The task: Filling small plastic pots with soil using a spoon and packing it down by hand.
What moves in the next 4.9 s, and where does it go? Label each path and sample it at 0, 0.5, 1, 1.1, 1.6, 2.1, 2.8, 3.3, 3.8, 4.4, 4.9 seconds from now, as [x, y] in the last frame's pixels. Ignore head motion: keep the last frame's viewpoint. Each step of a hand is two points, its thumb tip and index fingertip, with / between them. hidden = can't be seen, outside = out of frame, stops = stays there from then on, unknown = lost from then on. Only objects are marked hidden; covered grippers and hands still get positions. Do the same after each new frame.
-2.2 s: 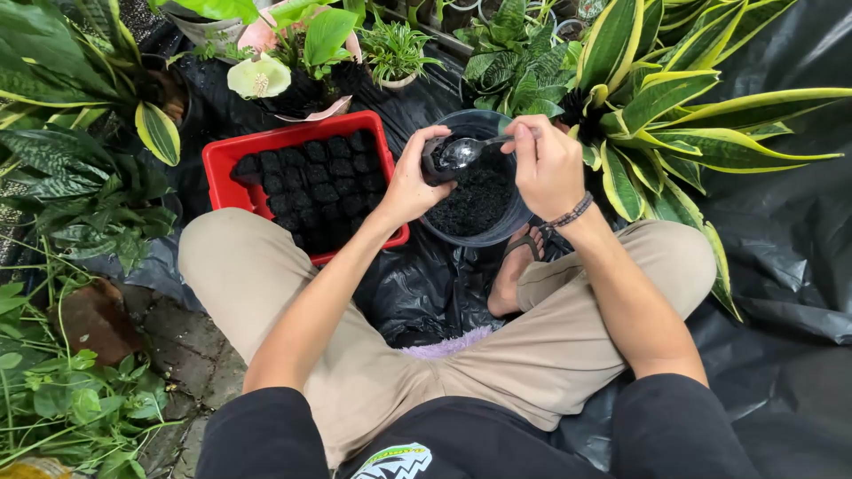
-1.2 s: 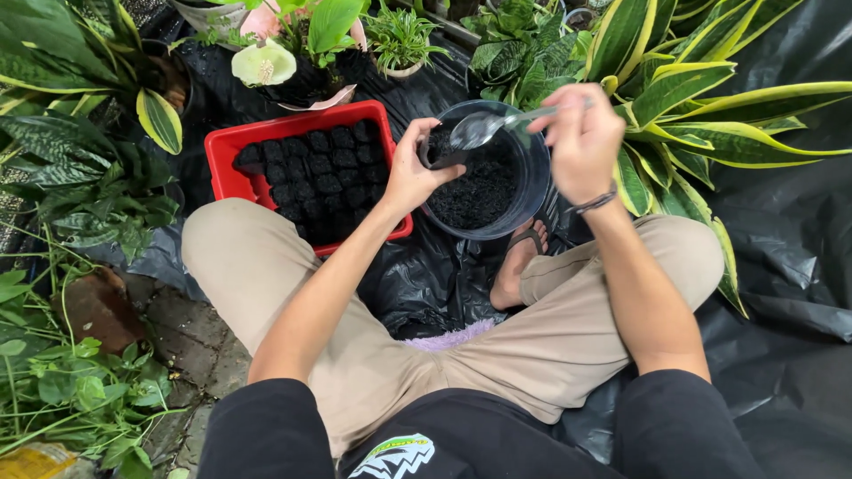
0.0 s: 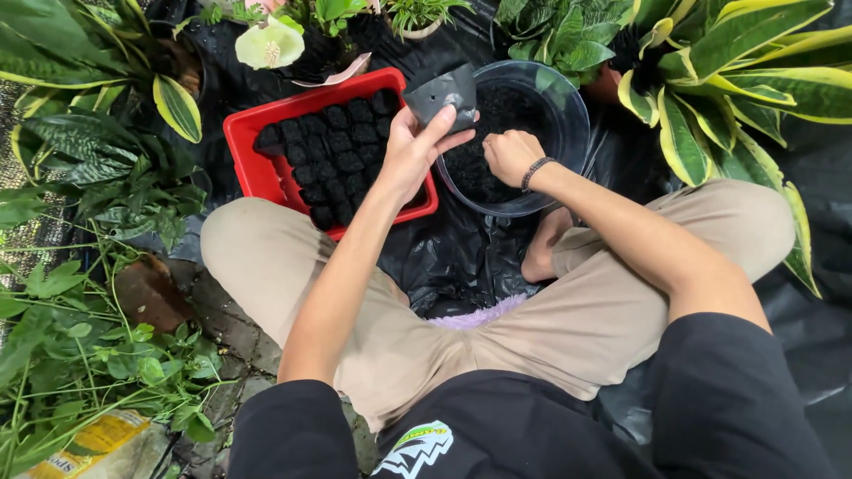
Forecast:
small black plastic pot: [442, 98] [448, 94] [442, 107] [445, 110] [471, 129] [477, 120] [468, 117] [460, 121] [470, 119] stops
metal spoon: hidden hidden [524, 112] [531, 108] [534, 97] [509, 106] [521, 86] [519, 94] [522, 98] [519, 101] [514, 101]
left hand: [455, 112]/[452, 98] [468, 133]/[458, 89] [464, 135]/[438, 84] [459, 139]/[436, 86] [473, 151]/[474, 105] [494, 148]/[473, 95] [482, 139]/[467, 87] [481, 138]/[470, 92] [474, 152]/[480, 83] [474, 150]/[477, 86] [474, 155]/[466, 88]
right hand: [487, 146]/[494, 152] [489, 137]/[491, 148] [550, 84]/[536, 97] [567, 72]/[553, 83] [583, 61]/[566, 69] [527, 121]/[516, 106] [554, 92]/[544, 85] [563, 76]/[542, 79] [561, 80]/[543, 83] [557, 76]/[539, 83] [550, 80]/[534, 84]

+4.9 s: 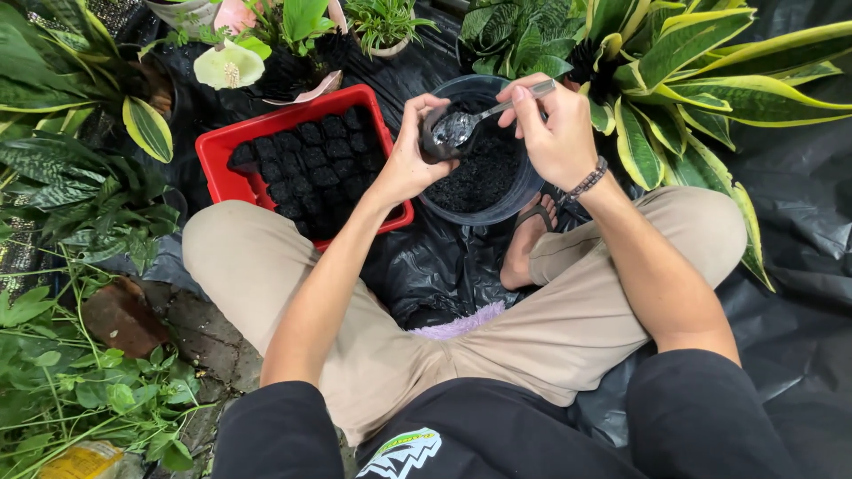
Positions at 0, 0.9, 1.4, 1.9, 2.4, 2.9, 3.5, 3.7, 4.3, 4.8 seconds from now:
left hand: [452, 166]/[441, 102] [461, 162]/[447, 103] [459, 167]/[451, 109] [457, 172]/[451, 108] [455, 172]/[455, 121] [454, 167]/[452, 110] [469, 171]/[455, 114] [466, 173]/[456, 109] [463, 177]/[462, 107] [465, 175]/[453, 106]

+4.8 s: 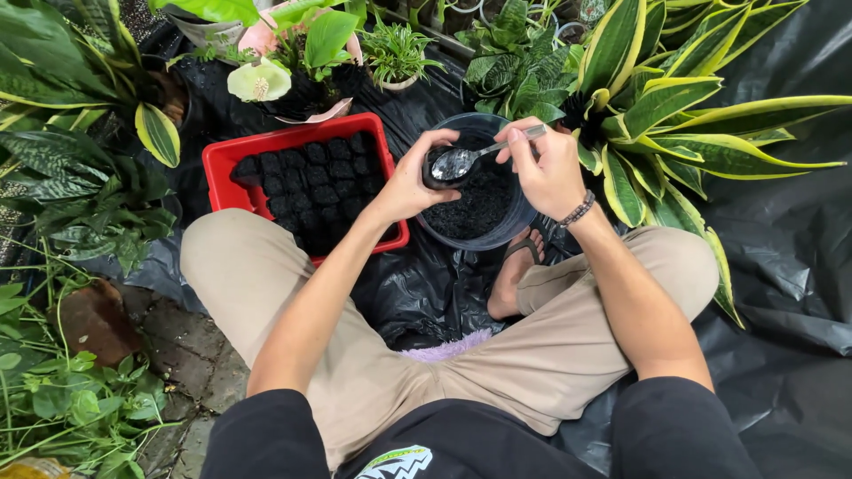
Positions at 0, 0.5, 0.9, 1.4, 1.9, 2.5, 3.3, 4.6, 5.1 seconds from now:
small black plastic pot: [447, 168] [449, 168] [448, 170] [452, 170] [454, 174] [451, 171] [441, 154] [434, 144] [436, 146]
metal spoon: [485, 150] [485, 153] [484, 153] [489, 151] [486, 156] [487, 150] [529, 109] hidden [456, 169]
left hand: [464, 200]/[458, 136] [465, 199]/[461, 141] [465, 200]/[463, 146] [464, 203]/[465, 147] [467, 205]/[466, 151] [465, 200]/[460, 147] [458, 173]/[448, 137] [455, 168]/[437, 122] [451, 168]/[440, 125]
right hand: [518, 131]/[499, 139] [515, 132]/[496, 142] [516, 132]/[498, 143] [517, 131]/[498, 142] [516, 135]/[499, 144] [517, 131]/[499, 140] [564, 103]/[549, 100] [466, 188]/[469, 192] [462, 174]/[464, 178]

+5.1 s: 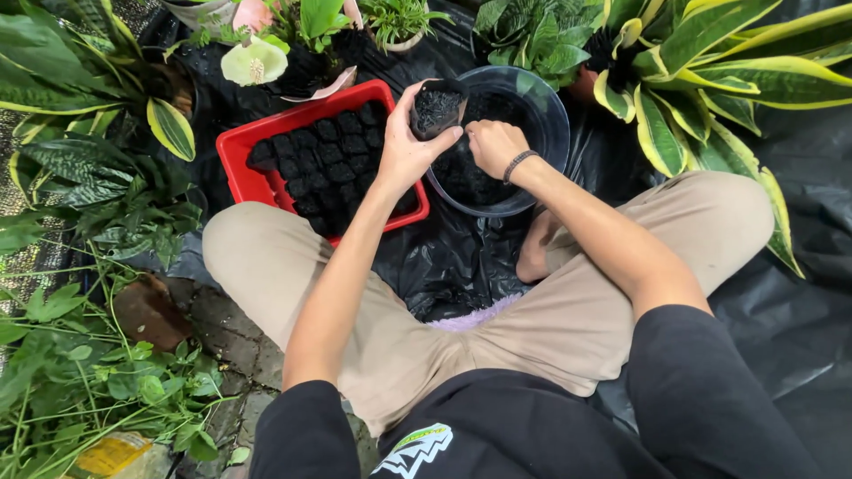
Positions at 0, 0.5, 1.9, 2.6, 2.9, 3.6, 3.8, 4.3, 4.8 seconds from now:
small black plastic pot: [437, 110] [441, 110] [451, 118] [444, 125] [445, 128] [445, 124] [445, 129] stops
metal spoon: [466, 132] [479, 125] [478, 105] [491, 102] [490, 111] [492, 108] [484, 115] [485, 113] [491, 113]
left hand: [457, 133]/[439, 87] [455, 136]/[440, 84] [473, 143]/[456, 92] [457, 149]/[448, 97] [460, 152]/[449, 97] [460, 150]/[448, 93] [464, 151]/[452, 100] [463, 154]/[452, 92] [469, 159]/[455, 104]
right hand: [473, 137]/[476, 140] [489, 109]/[484, 118] [487, 146]/[479, 125] [530, 86]/[516, 88] [532, 84]/[515, 92] [528, 88]/[514, 91] [523, 91]/[506, 96] [522, 95]/[506, 97] [529, 89]/[515, 94]

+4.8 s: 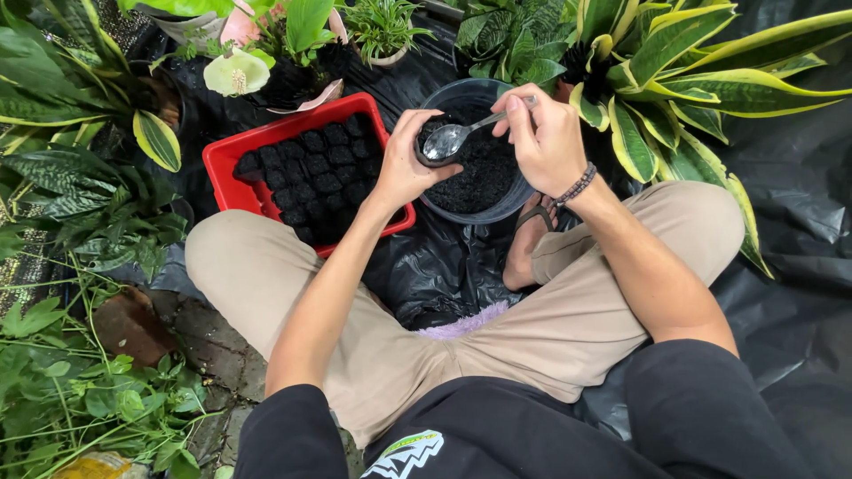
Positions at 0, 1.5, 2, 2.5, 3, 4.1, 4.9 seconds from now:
small black plastic pot: [438, 142] [450, 147] [443, 140] [430, 129] [430, 127] [428, 140] [433, 137]
metal spoon: [478, 125] [486, 130] [530, 84] [501, 155] hidden [507, 100] [456, 129]
left hand: [458, 170]/[443, 117] [466, 176]/[448, 115] [460, 166]/[448, 114] [447, 153]/[434, 103] [443, 159]/[431, 97] [434, 167]/[421, 114] [451, 170]/[435, 110]
right hand: [513, 103]/[500, 107] [521, 100]/[505, 115] [576, 57]/[562, 62] [502, 130]/[513, 134] [460, 157]/[465, 156] [549, 78]/[536, 79] [472, 160]/[463, 146]

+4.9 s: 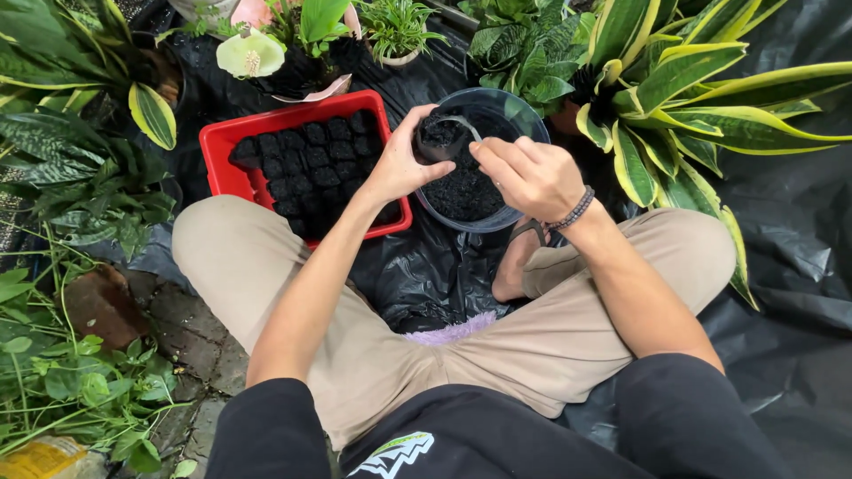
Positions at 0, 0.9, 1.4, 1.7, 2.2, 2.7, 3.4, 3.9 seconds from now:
metal spoon: [470, 128] [487, 130] [492, 127] [484, 136] stops
right hand: [483, 160]/[476, 145] [522, 118]/[506, 123] [526, 119]/[510, 121] [523, 121]/[506, 125] [526, 117]/[509, 121] [520, 121]/[505, 125] stops

